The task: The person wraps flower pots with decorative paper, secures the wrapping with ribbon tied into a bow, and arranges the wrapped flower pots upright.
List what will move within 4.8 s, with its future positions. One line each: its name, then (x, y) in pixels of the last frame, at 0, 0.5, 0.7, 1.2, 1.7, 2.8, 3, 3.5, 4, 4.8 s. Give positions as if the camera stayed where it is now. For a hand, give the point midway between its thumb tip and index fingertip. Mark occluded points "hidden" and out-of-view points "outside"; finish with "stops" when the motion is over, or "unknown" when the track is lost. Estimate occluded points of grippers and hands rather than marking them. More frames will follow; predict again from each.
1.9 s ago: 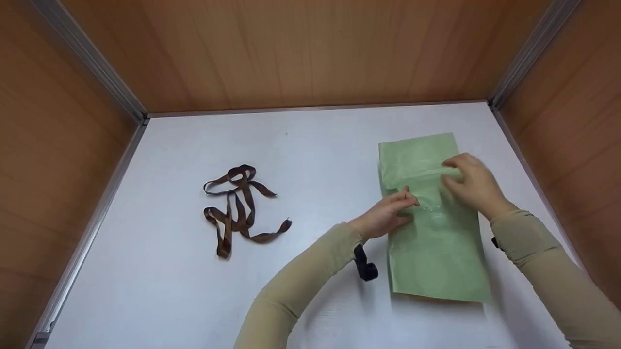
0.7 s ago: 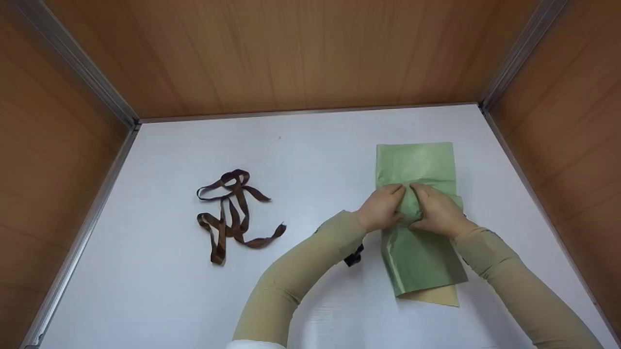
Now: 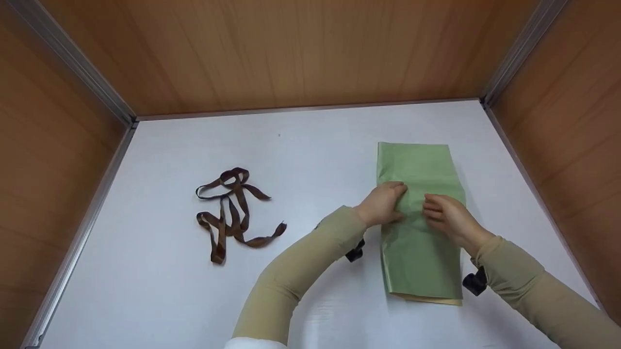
green wrapping paper covering a flower pot: (419, 215) (420, 213) (420, 213) (418, 210) (391, 205) (376, 201) (378, 201) stops
left hand: (401, 201) (403, 208) (402, 207) (398, 207) (378, 221) (358, 233) (352, 240) (337, 245) (310, 228) (314, 224)
right hand: (421, 195) (423, 205) (422, 204) (422, 196) (396, 193) (367, 188) (364, 189) (358, 190) (358, 191) unknown

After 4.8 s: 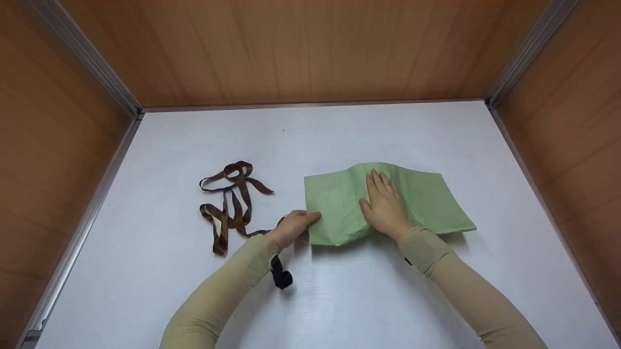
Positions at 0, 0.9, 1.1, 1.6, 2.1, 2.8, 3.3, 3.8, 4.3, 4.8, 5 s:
left hand: (316, 219) (318, 219) (321, 216) (330, 211) (343, 202) (362, 187) (375, 195) (385, 201) (390, 212) (392, 215) (394, 216)

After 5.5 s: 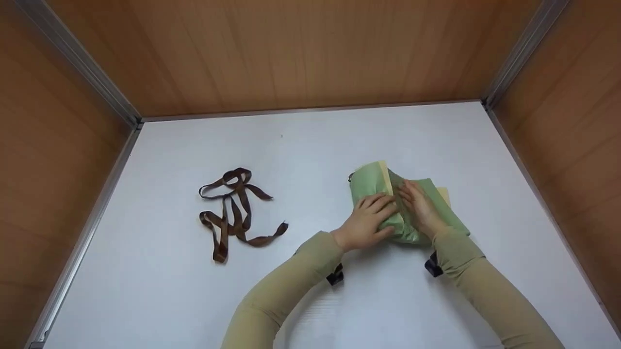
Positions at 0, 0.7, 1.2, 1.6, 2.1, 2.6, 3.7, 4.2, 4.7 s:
green wrapping paper covering a flower pot: (393, 203) (402, 205) (406, 206) (404, 205) (404, 204) (403, 203) (392, 200) (388, 197) (382, 198)
right hand: (404, 180) (448, 210) (447, 222) (449, 217) (440, 222) (436, 216) (409, 189) unknown

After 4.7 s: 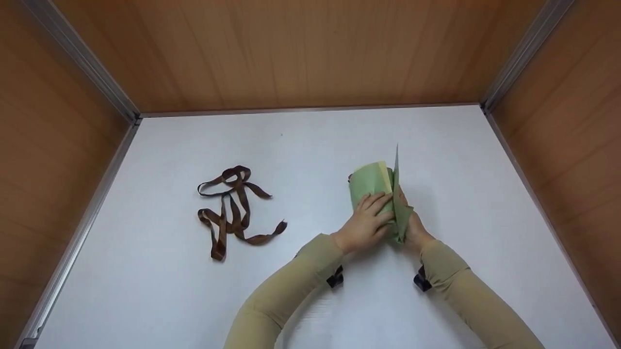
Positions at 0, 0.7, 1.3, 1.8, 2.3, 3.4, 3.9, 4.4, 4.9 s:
green wrapping paper covering a flower pot: (381, 199) (371, 199) stops
left hand: (389, 218) (357, 186) (359, 183) (357, 179) (367, 213) (368, 216) (369, 216) (369, 215) (365, 218)
right hand: (388, 192) (366, 195) (363, 200) (363, 202) unknown

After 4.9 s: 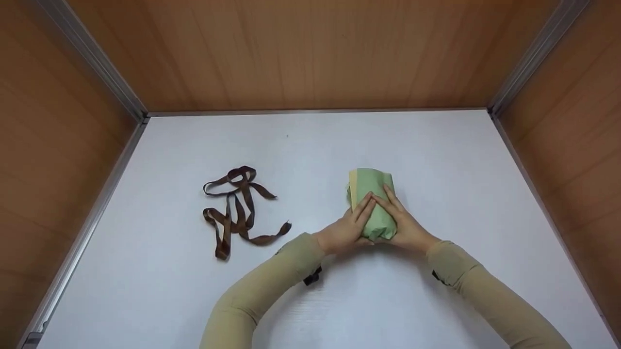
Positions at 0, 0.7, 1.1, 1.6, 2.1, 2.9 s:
green wrapping paper covering a flower pot: (373, 205) (357, 220) (356, 218) (356, 218) (354, 220) hidden
left hand: (370, 221) (354, 239) (353, 239) (354, 243) (283, 236) unknown
right hand: (367, 218) (353, 234) stops

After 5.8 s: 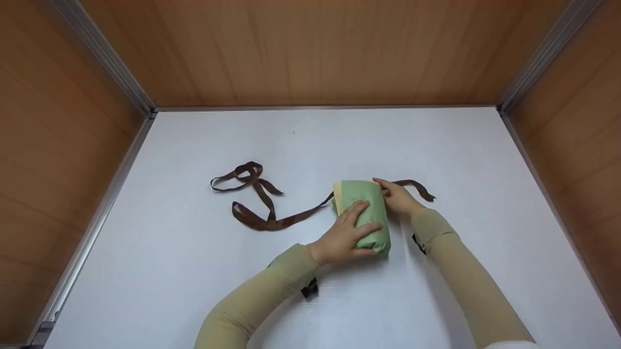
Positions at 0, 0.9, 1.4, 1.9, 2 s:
brown ribbon: (283, 222) (290, 213) (317, 203) (322, 204) (323, 206)
right hand: (375, 186) (380, 187) (462, 174) (437, 181) (392, 190)

